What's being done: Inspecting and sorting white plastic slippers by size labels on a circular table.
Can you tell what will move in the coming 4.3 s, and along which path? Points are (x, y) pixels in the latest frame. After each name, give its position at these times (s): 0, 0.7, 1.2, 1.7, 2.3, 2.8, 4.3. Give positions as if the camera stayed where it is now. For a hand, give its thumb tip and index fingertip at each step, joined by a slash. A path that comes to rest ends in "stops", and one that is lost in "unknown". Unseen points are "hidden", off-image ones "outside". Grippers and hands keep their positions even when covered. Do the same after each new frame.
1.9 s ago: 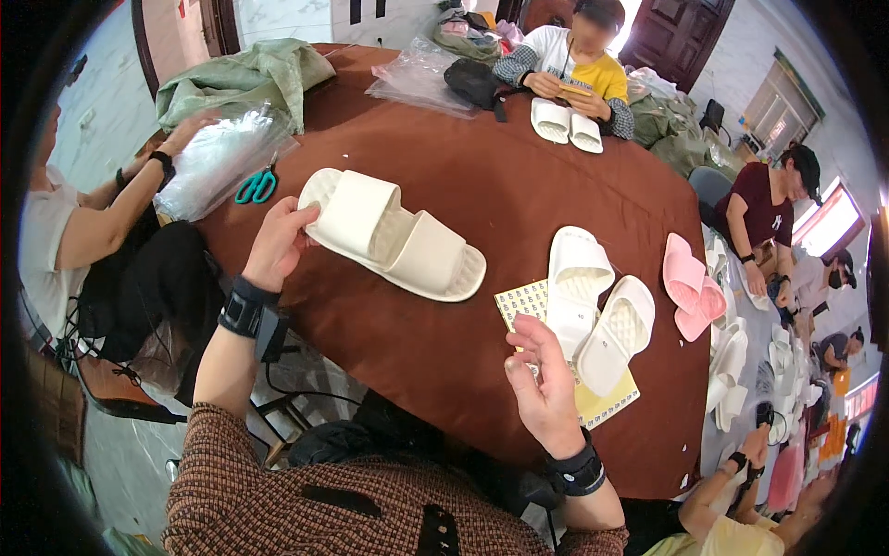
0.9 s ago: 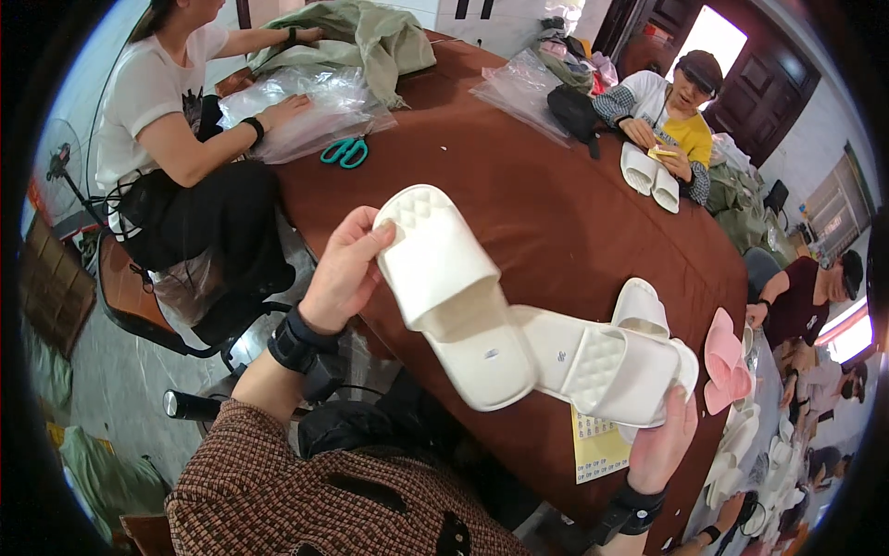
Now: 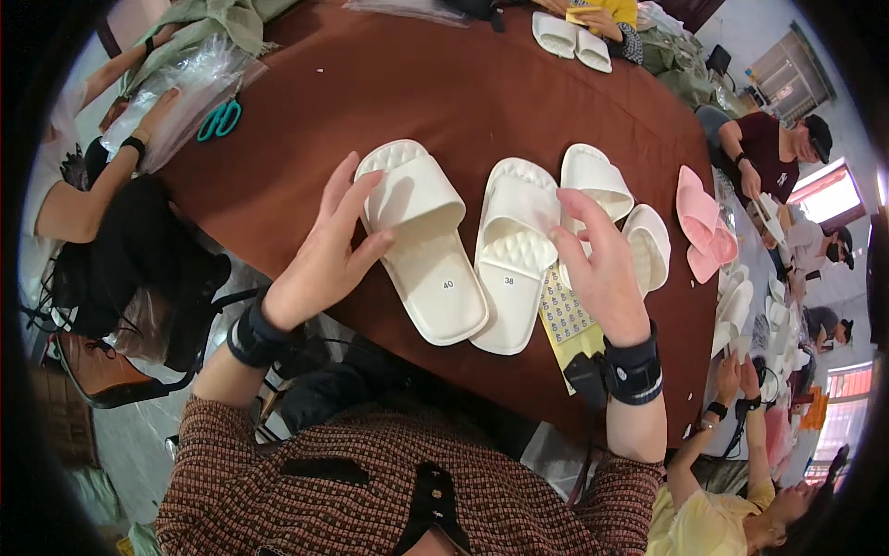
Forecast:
left hand: (388, 234)/(379, 171) (401, 305)/(408, 231) (410, 306)/(425, 260) (452, 344)/(471, 318) (463, 336)/(478, 314) stops
right hand: (559, 229)/(564, 196) (534, 273)/(537, 231) (543, 277)/(537, 251) (520, 287)/(506, 259) stops

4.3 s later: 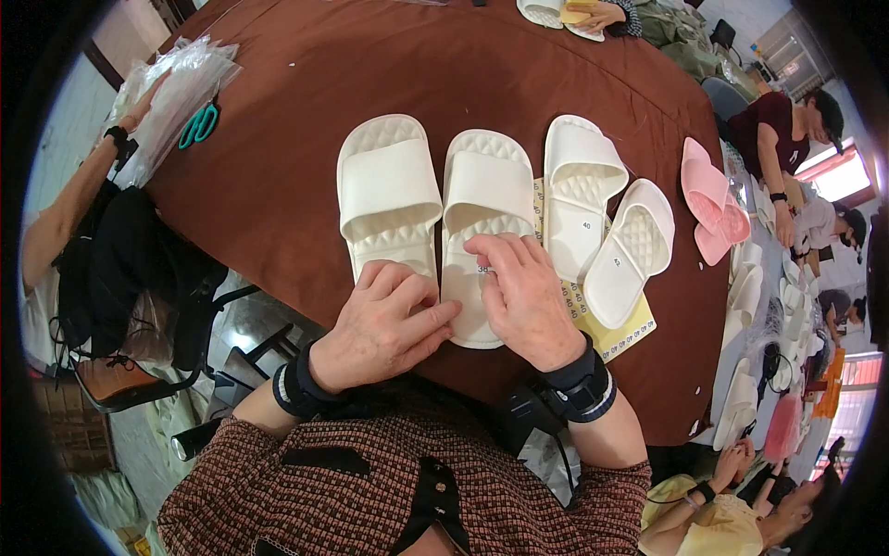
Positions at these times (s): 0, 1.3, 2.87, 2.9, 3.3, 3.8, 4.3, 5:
right hand: (498, 277)/(477, 246) (495, 280)/(475, 249) (495, 284)/(475, 250) (495, 285)/(474, 251) (502, 271)/(480, 238) (489, 259)/(479, 232) (480, 247)/(470, 232) (479, 257)/(471, 247)

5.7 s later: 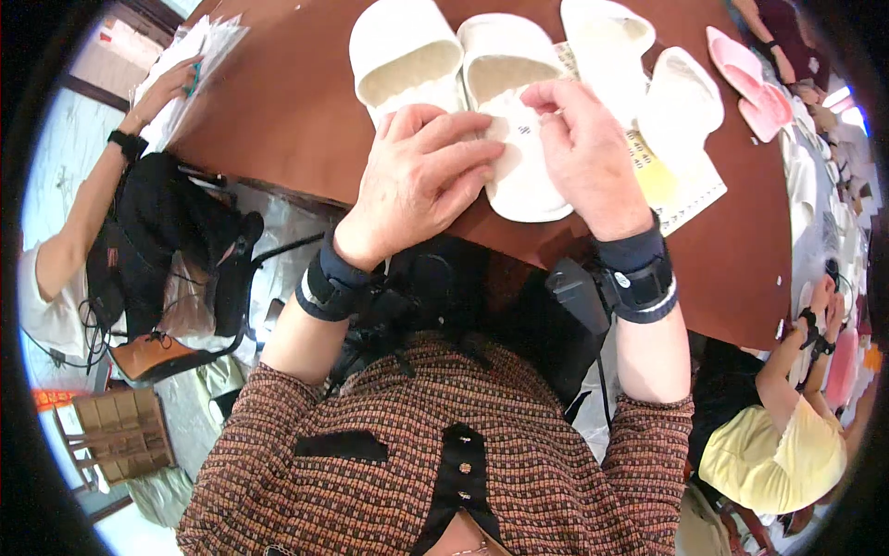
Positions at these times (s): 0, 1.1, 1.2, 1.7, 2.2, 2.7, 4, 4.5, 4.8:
left hand: (477, 171)/(493, 150) (305, 376)/(300, 385) (308, 385)/(305, 392) (268, 445)/(306, 433) (318, 418)/(342, 382) (376, 306)/(365, 297) (498, 182)/(505, 149) stops
right hand: (550, 113)/(532, 100) (555, 137)/(536, 121) (556, 137)/(537, 122) (554, 122)/(546, 114) (568, 112)/(550, 100) (552, 119)/(538, 115) (550, 132)/(533, 114) stops

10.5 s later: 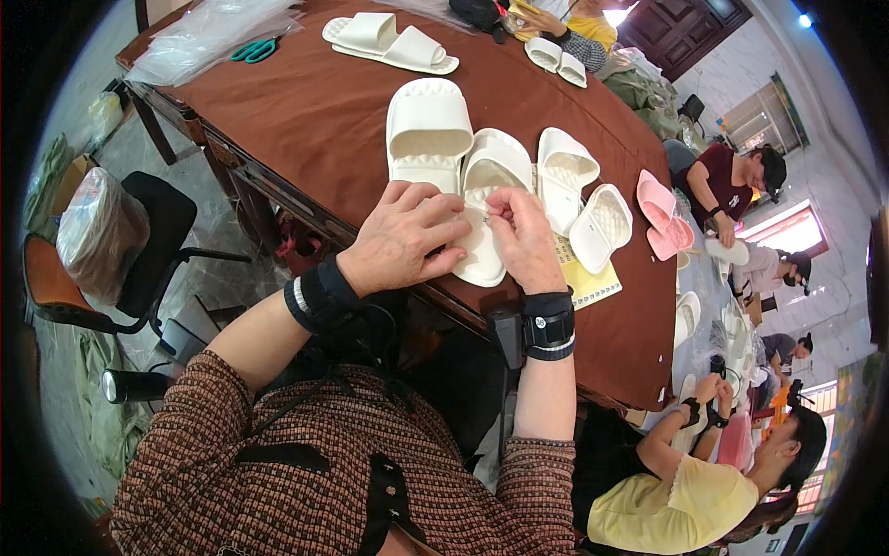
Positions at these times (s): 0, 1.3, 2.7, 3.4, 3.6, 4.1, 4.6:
right hand: (495, 215)/(494, 202) (492, 210)/(487, 200) (498, 218)/(500, 202) (502, 226)/(502, 219) (502, 228)/(501, 220) (504, 224)/(502, 214) (523, 223)/(507, 220)

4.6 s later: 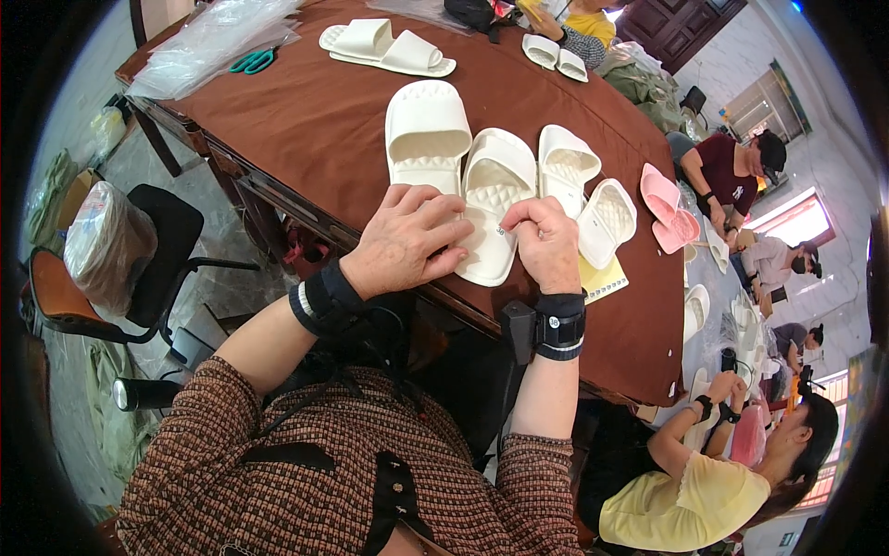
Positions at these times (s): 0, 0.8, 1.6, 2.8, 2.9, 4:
right hand: (525, 221)/(509, 219) (520, 225)/(505, 224) (519, 223)/(507, 227) (544, 203)/(536, 197) (545, 199)/(537, 192) (524, 171)/(532, 160)

